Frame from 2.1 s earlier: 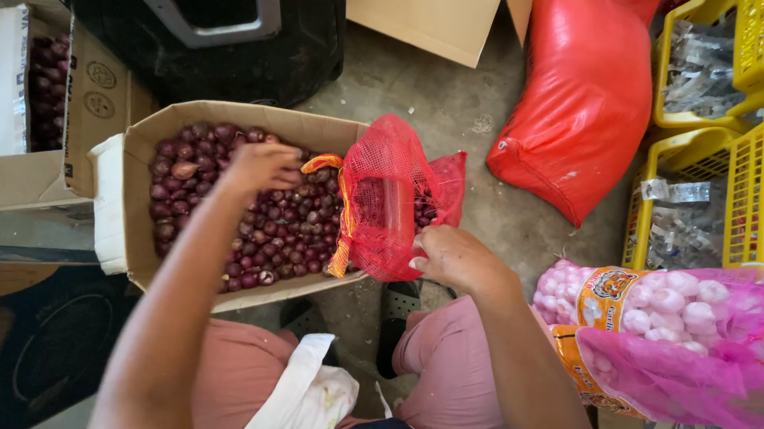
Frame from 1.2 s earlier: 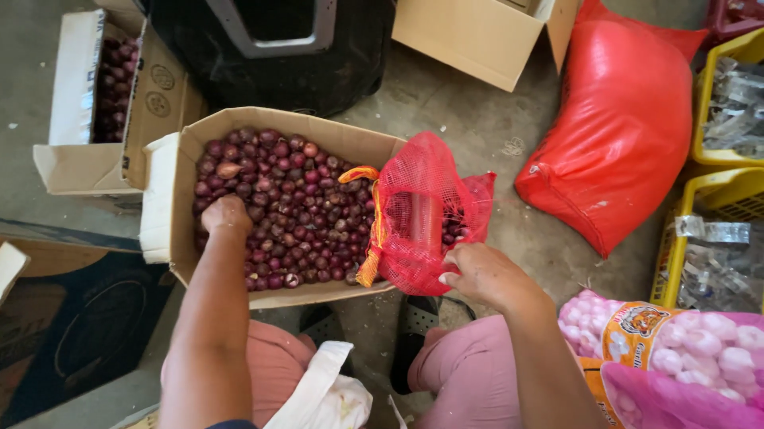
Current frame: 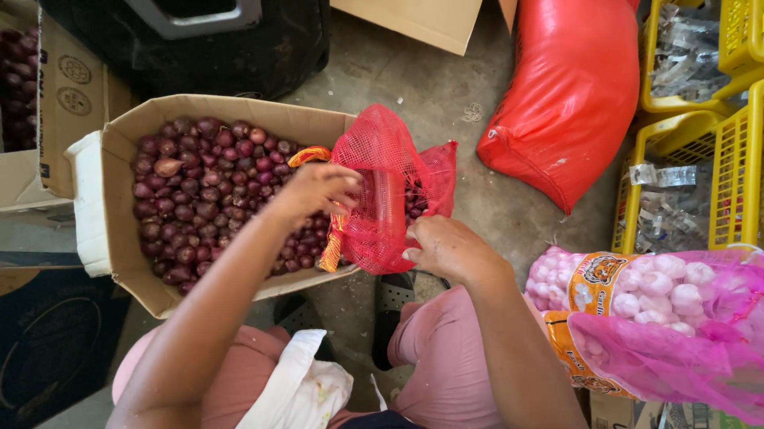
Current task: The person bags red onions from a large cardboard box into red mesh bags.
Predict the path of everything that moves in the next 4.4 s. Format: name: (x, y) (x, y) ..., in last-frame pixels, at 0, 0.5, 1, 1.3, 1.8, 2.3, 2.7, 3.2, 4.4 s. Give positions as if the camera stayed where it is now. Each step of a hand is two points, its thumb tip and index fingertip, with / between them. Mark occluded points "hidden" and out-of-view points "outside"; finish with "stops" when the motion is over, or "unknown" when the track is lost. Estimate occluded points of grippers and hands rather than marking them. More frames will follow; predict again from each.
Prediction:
handful of red onions: hidden hidden hidden (253, 227) (375, 200) hidden hidden hidden hidden
left hand: (350, 180)/(359, 178) (236, 207)/(234, 203) (241, 232)/(238, 229) (267, 210)/(257, 212) (384, 183)/(386, 200) (386, 197)/(394, 197) (265, 153)/(272, 157) (286, 234)/(287, 208) (410, 195)/(410, 213)

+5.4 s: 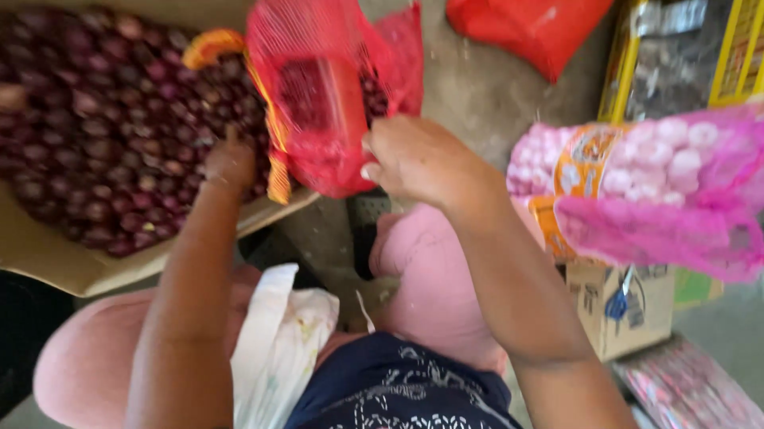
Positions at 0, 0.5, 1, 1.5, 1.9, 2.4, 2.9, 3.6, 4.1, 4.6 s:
red mesh bag: (328, 89) (338, 136) (326, 111) (327, 85) (323, 85) (322, 76) (328, 76) (330, 75) (329, 84) (325, 85)
left hand: (245, 160)/(249, 148) (245, 149)/(236, 144) (260, 66)/(257, 54) (335, 114)/(339, 104) (190, 82)/(191, 78) (184, 163)/(171, 137) (207, 60)/(202, 63) (339, 110)/(341, 107) (171, 123)/(161, 129) (186, 173)/(176, 163)
right hand: (371, 176)/(383, 164) (370, 172)/(384, 158) (357, 166)/(367, 153) (361, 172)/(374, 160) (364, 174)/(374, 160) (367, 171)/(376, 159) (364, 173)/(377, 161) (369, 176)/(381, 165) (366, 178)/(375, 162) (367, 180)/(373, 165)

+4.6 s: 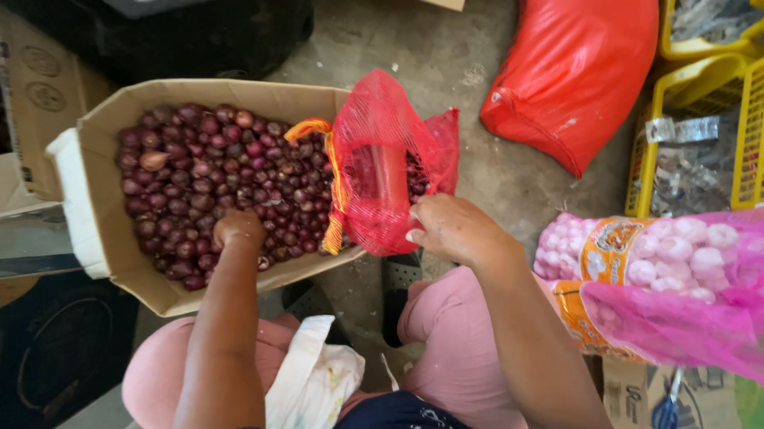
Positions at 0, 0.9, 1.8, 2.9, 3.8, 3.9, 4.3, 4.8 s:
red mesh bag: (388, 164) (399, 181) (395, 180) (393, 183) (394, 182) (395, 182) (397, 181) (402, 189)
left hand: (251, 222)/(244, 213) (402, 210)/(406, 205) (219, 210)/(214, 210) (274, 216)/(274, 204) (291, 205)/(286, 201) (287, 225)/(285, 219) (291, 250)/(289, 244) (295, 239)/(297, 226)
right hand: (413, 241)/(419, 229) (417, 256)/(421, 244) (421, 253)/(426, 241) (414, 252)/(422, 241) (419, 251)/(420, 239) (420, 251)/(420, 239) (425, 250)/(427, 239) (426, 256)/(424, 244)

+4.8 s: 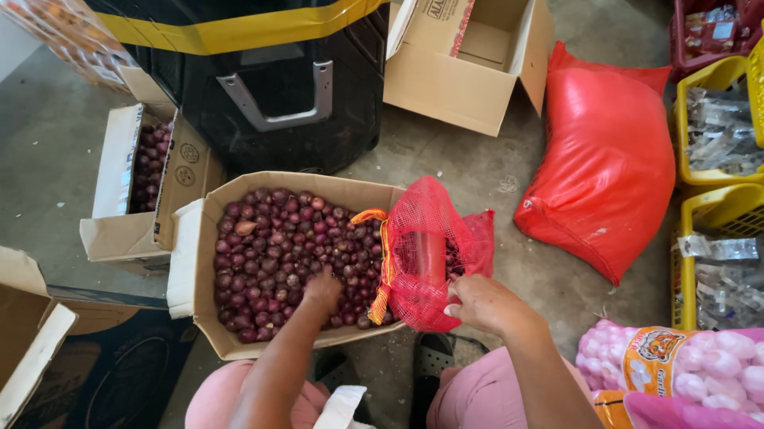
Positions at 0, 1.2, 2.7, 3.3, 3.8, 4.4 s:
left hand: (332, 296)/(336, 284) (404, 242)/(407, 250) (303, 280)/(293, 272) (407, 228)/(412, 234) (374, 217)/(380, 213) (334, 292)/(338, 277)

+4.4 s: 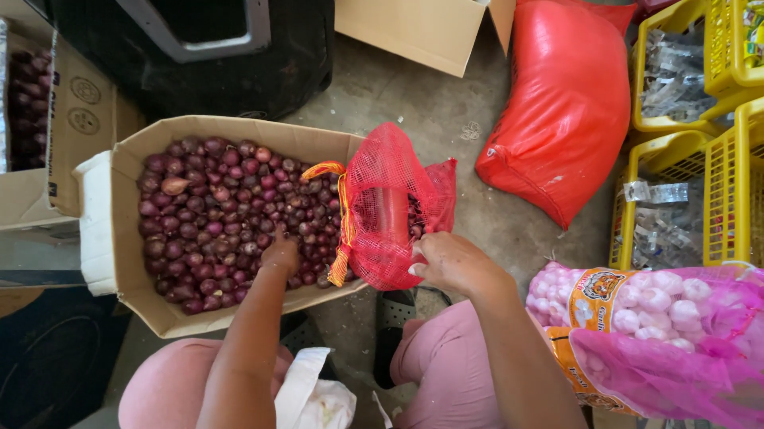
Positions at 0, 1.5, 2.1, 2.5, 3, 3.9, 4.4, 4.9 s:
left hand: (292, 258)/(296, 240) (353, 184)/(360, 197) (301, 254)/(305, 228) (311, 263)/(319, 251) (322, 182)/(325, 182) (323, 162)/(334, 166) (296, 252)/(299, 232) (299, 259)/(300, 233)

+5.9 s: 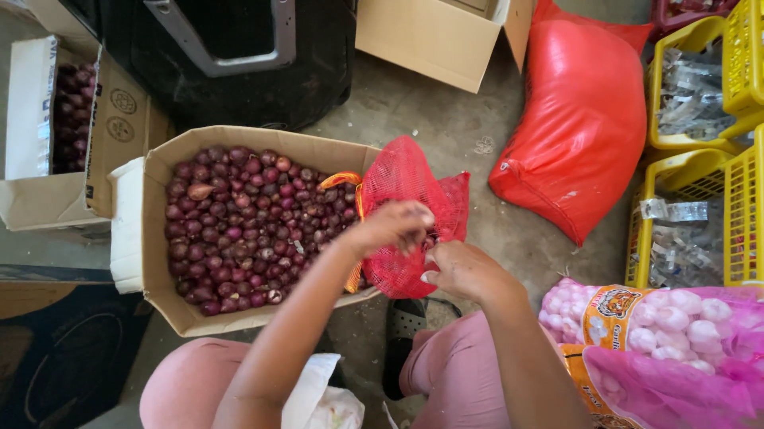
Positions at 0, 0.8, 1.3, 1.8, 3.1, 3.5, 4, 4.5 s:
left hand: (427, 222)/(428, 222) (304, 176)/(305, 177) (276, 251)/(262, 238) (286, 257)/(277, 240) (378, 202)/(381, 204) (302, 220)/(301, 215) (315, 252)/(310, 227) (319, 258)/(311, 250)

